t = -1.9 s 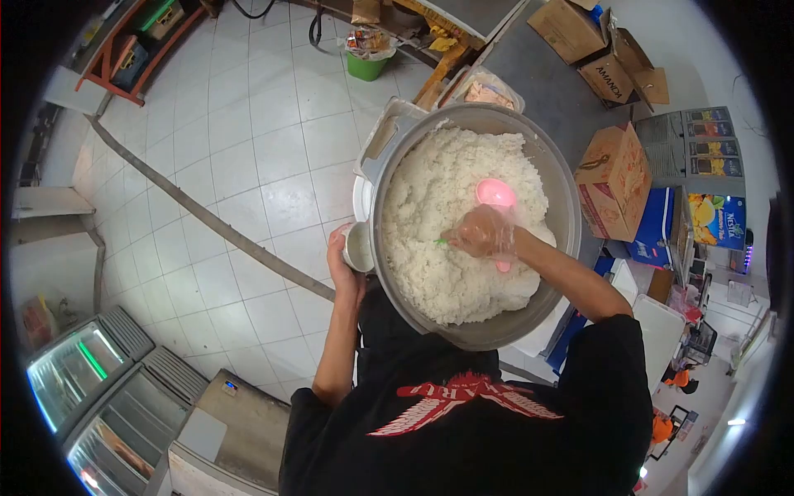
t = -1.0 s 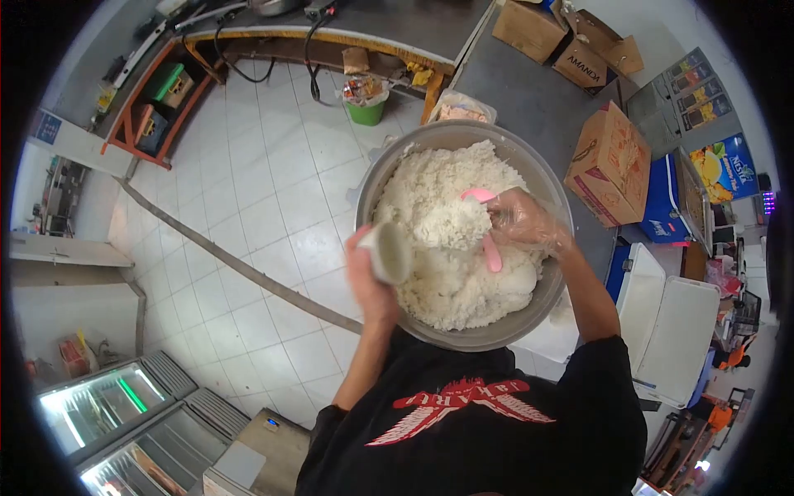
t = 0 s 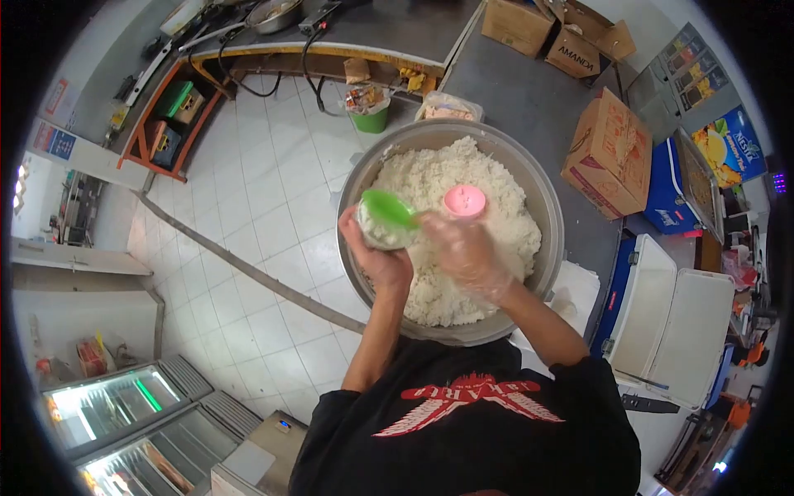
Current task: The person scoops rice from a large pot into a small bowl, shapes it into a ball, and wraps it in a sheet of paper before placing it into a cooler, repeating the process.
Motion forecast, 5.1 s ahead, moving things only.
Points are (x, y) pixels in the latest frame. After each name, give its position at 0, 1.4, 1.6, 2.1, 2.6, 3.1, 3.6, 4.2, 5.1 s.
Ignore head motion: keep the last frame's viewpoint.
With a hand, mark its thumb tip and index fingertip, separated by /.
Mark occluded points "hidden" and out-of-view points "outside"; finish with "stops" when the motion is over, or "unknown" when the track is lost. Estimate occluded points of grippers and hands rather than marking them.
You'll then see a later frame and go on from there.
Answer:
green rice paddle: (393, 211) (383, 208) (381, 214) (409, 218) (458, 231) stops
small white bowl: (383, 223) (371, 220) (373, 218) (348, 235) (560, 281) (584, 243) stops
left hand: (344, 222)/(355, 206) (341, 224)/(341, 210) (340, 220)/(343, 208) (318, 241)/(336, 212) (539, 296)/(529, 257) (543, 346)/(550, 330) (537, 349)/(541, 340) (540, 343)/(540, 340) (549, 334)/(547, 329)
right hand: (432, 229)/(420, 217) (407, 227)/(407, 222) (410, 228)/(409, 223) (433, 239)/(430, 227) (552, 303)/(583, 257) (578, 246)/(590, 226) (587, 329)/(593, 317) (580, 341)/(582, 333) (572, 346)/(573, 342)

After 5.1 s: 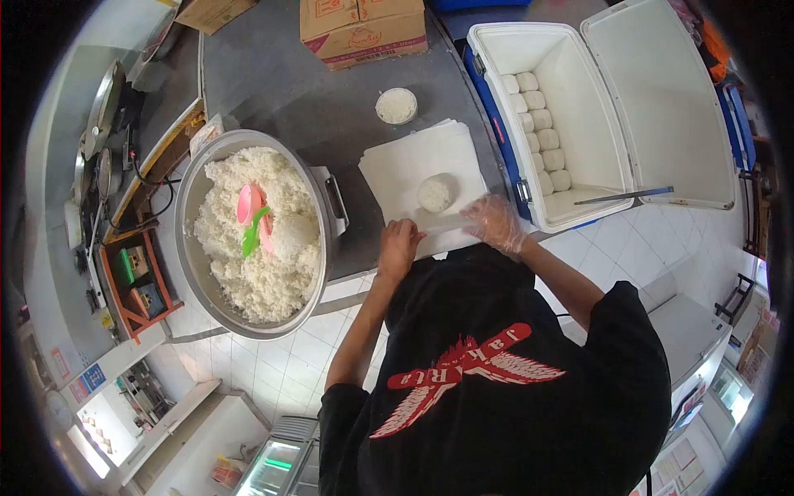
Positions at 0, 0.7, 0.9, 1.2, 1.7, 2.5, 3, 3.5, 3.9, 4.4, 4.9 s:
rice ball: (435, 193) (441, 213) (444, 215) (444, 215) (438, 199) (444, 215) (443, 215) (442, 217) (440, 212) (436, 200) (446, 229)
white wrapping paper sheet: (426, 188) (435, 205) (436, 211) (438, 208) (431, 197) (438, 211) (440, 215) (441, 217) (440, 212) (436, 201) (446, 228)
left hand: (422, 235)/(415, 232) (416, 256)/(415, 252) (405, 223)/(404, 228) (403, 217)/(402, 224) (402, 212)/(394, 205) (421, 237)/(427, 229) (415, 243)/(421, 233) (426, 243)/(429, 234) (422, 222)/(420, 219) (411, 209)/(412, 207) (410, 224)/(405, 225)
right hand: (467, 226)/(470, 218) (492, 234)/(494, 232) (482, 200)/(487, 203) (481, 192)/(484, 192) (424, 220)/(417, 200) (459, 210)/(457, 205) (471, 220)/(469, 216) (467, 228)/(463, 221) (458, 207)/(462, 202) (459, 200)/(456, 191) (435, 162)/(429, 198)

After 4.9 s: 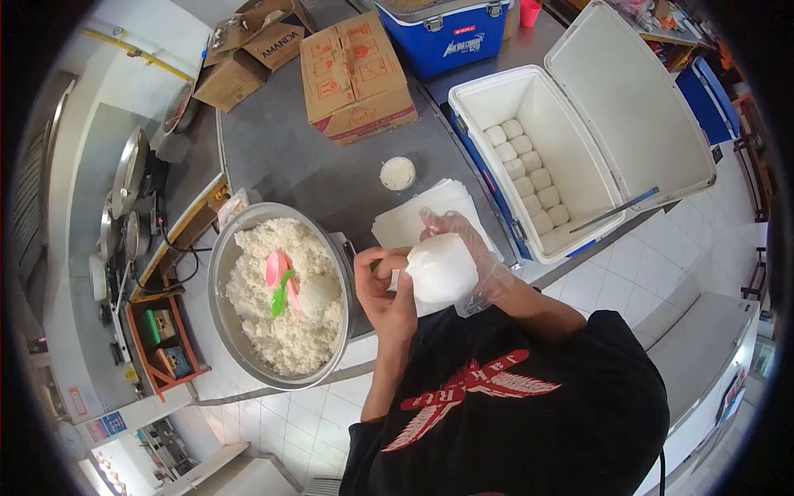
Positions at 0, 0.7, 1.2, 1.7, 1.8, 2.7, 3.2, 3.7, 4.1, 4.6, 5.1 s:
small white bowl: (397, 174) (397, 174) (397, 174) (397, 174) (397, 174) (397, 174) (397, 174) (392, 174) (430, 255) (369, 307) (249, 409)
rice ball: (440, 268) (440, 258) (435, 205) (462, 170) (490, 152) (516, 211) hidden hidden hidden hidden hidden
white wrapping paper sheet: (440, 268) (441, 258) (436, 204) (463, 167) (490, 149) (517, 209) hidden hidden hidden hidden hidden
left hand: (409, 266)/(404, 267) (404, 221)/(430, 229) (400, 190)/(412, 195) (420, 167)/(433, 166) (429, 193)/(434, 194) (446, 254)/(441, 238) (445, 257)/(438, 240) (437, 251)/(428, 239) (416, 244)/(421, 236) (373, 314)/(355, 291) (242, 421)/(239, 408)
right hand: (423, 215)/(423, 245) (441, 222)/(434, 231) (439, 198)/(439, 183) (465, 162)/(468, 149) (490, 144)/(495, 144) (507, 192)/(511, 207) (518, 181)/(523, 189) (389, 195)/(376, 175) (451, 259)/(442, 228) (413, 257)/(410, 238) (282, 285)/(280, 280)

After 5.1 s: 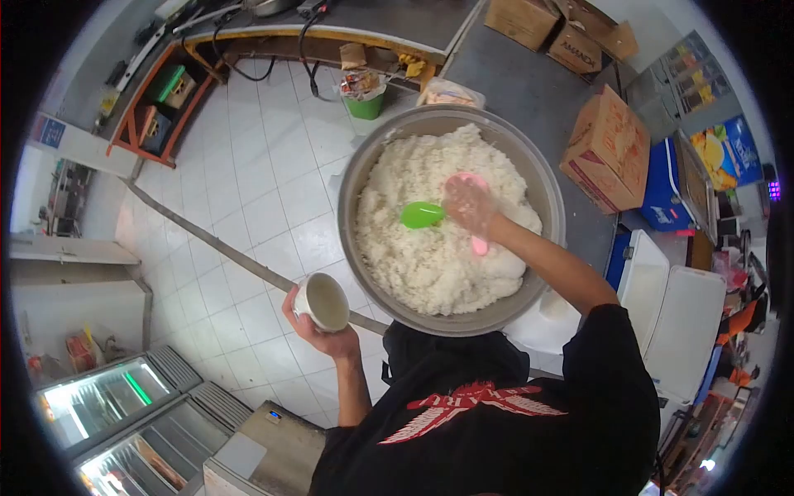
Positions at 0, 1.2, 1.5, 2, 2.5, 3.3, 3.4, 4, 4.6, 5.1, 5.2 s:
green rice paddle: (426, 215) hidden hidden (428, 178) (423, 201) (409, 185) (405, 187) (429, 197) (435, 202) stops
small white bowl: (323, 303) (350, 269) (321, 267) (421, 195) (409, 207) (400, 198) (397, 198) (372, 217) (520, 237) (585, 232) (586, 235)
left hand: (303, 313)/(298, 286) (329, 265)/(331, 254) (304, 267)/(305, 243) (391, 186)/(413, 165) (383, 206)/(386, 184) (374, 202)/(378, 176) (369, 204)/(374, 177) (343, 222)/(357, 192) (524, 250)/(528, 228) (532, 338)/(540, 320) (531, 339)/(540, 323)
right hand: (450, 205)/(448, 199) (448, 257)/(443, 258) (466, 238)/(450, 234) (474, 202)/(460, 160) (465, 230)/(450, 210) (449, 214)/(439, 200) (451, 209)/(440, 194) (448, 204)/(446, 191) (565, 264)/(585, 216) (589, 240)/(600, 224) (599, 258)/(608, 243)

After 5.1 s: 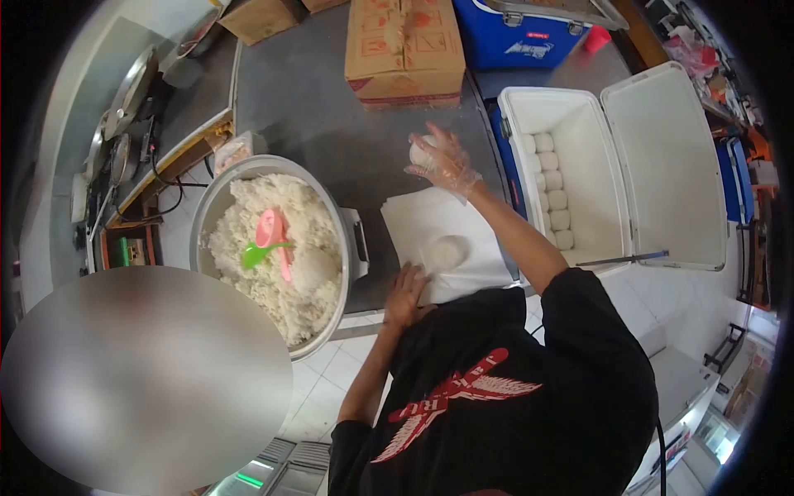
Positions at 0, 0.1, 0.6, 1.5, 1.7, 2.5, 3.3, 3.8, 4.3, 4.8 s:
rice ball: (445, 253) (445, 253) (445, 253) (445, 253) (445, 253) (445, 253) (445, 253) (442, 260) (448, 269) (448, 269)
left hand: (433, 302)/(429, 280) (433, 303)/(431, 283) (422, 288)/(422, 282) (442, 299)/(438, 293) (439, 296)/(433, 292) (434, 291)/(431, 285) (422, 305)/(421, 301) (423, 301)/(421, 297) (426, 294)/(422, 287) (422, 302)/(417, 298)
right hand: (416, 167)/(416, 139) (431, 181)/(433, 155) (468, 290)/(472, 280) (466, 288)/(474, 280) (464, 286)/(472, 278) (464, 291)/(474, 279) (490, 288)/(494, 286) (425, 271)/(424, 257) (461, 302)/(461, 278) (498, 286)/(501, 283)

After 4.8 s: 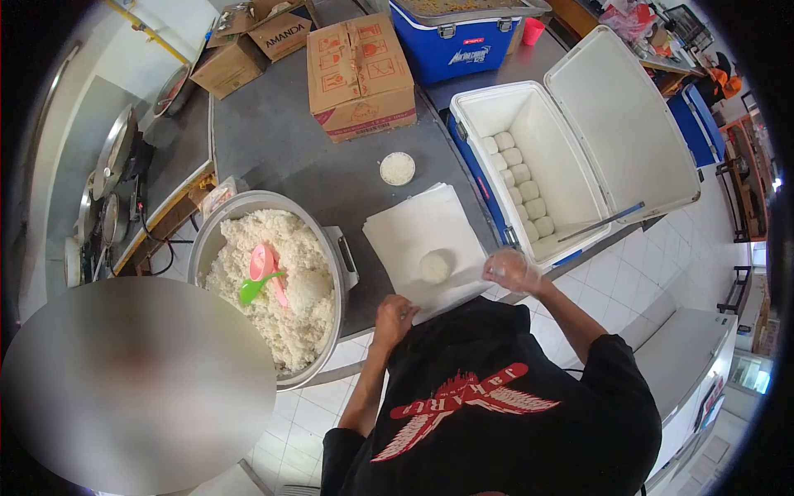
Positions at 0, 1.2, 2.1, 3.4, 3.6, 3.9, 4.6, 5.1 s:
rice ball: (434, 268) (430, 257) (432, 269) (440, 271) (435, 268) (440, 266) (476, 325) (554, 278)
white wrapping paper sheet: (428, 257) (427, 254) (433, 268) (434, 270) (430, 267) (434, 264) (457, 310) (554, 269)
left hand: (416, 307)/(411, 304) (410, 250)/(403, 232) (415, 290)/(419, 284) (421, 281)/(417, 273) (418, 280)/(415, 274) (417, 270)/(415, 267) (438, 289)/(415, 288) (521, 275)/(529, 252)
right hand: (485, 275)/(488, 273) (424, 269)/(419, 246) (458, 268)/(457, 268) (450, 267)/(444, 253) (440, 265)/(437, 254) (442, 259)/(444, 253) (502, 258)/(464, 238) (566, 265)/(573, 241)

